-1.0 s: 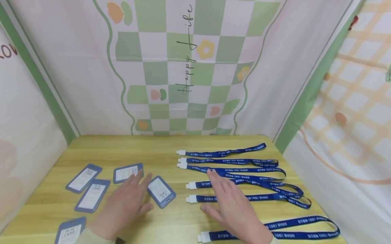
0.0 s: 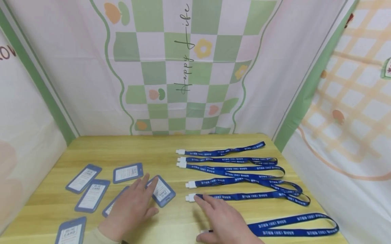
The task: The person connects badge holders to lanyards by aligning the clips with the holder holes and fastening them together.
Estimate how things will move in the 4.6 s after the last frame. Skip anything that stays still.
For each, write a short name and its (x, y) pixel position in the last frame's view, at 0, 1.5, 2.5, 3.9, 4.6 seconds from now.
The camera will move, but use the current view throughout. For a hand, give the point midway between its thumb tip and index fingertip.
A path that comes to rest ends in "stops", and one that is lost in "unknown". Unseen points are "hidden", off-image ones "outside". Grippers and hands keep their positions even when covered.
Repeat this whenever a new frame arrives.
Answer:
blue badge holder with white card: (114, 203) (114, 203) (114, 203) (124, 200) (125, 200)
right hand: (201, 217) (205, 238) (204, 240) stops

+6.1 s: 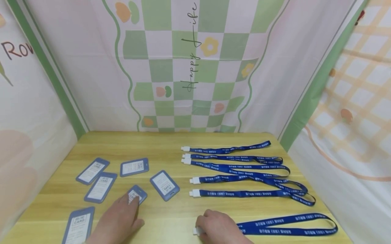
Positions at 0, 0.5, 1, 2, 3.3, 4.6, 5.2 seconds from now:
blue badge holder with white card: (134, 196) (135, 198) (136, 200) (141, 208) (144, 212) (147, 216) (148, 217)
left hand: (150, 211) (151, 212) (149, 213) (146, 216) (150, 219) (155, 226) (156, 227)

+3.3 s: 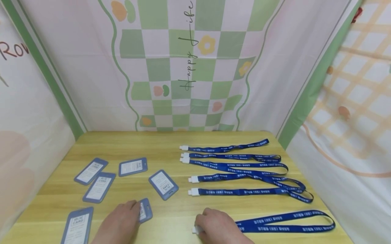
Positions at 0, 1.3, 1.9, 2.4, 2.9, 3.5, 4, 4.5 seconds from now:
blue badge holder with white card: (143, 211) (146, 215) (147, 216) (148, 217) (149, 218) (150, 218) (151, 219) (152, 221)
left hand: (149, 218) (154, 225) (155, 226) (155, 224) (155, 222) (156, 224) (158, 228) (160, 230)

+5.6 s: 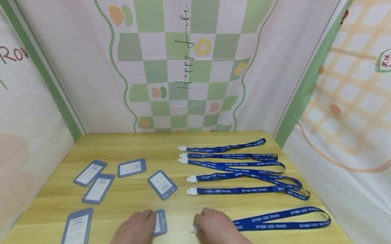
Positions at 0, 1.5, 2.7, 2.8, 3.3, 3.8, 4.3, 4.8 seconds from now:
blue badge holder with white card: (158, 223) (162, 226) (162, 226) (162, 226) (164, 226) (166, 227) (167, 227) (169, 228)
left hand: (165, 231) (172, 233) (181, 238) (181, 239) (184, 239) (185, 239) (186, 240) (189, 241)

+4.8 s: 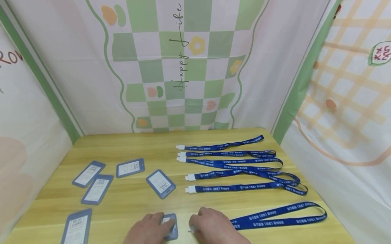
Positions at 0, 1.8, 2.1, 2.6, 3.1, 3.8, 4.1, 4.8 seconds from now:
blue badge holder with white card: (168, 226) (175, 229) stops
left hand: (187, 239) (192, 242) (193, 242) (194, 243) (194, 243) (193, 241) (193, 239) (190, 236)

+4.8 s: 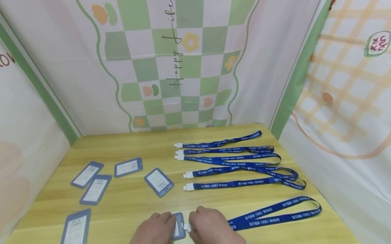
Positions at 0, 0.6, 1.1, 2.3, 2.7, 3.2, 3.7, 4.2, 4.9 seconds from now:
left hand: (188, 234) (185, 232) (185, 231) (183, 229) (180, 222) (181, 221) (182, 223) (182, 224) (183, 226)
right hand: (196, 232) (194, 231) (193, 230) (192, 225) (195, 220) (195, 218) (188, 216) stops

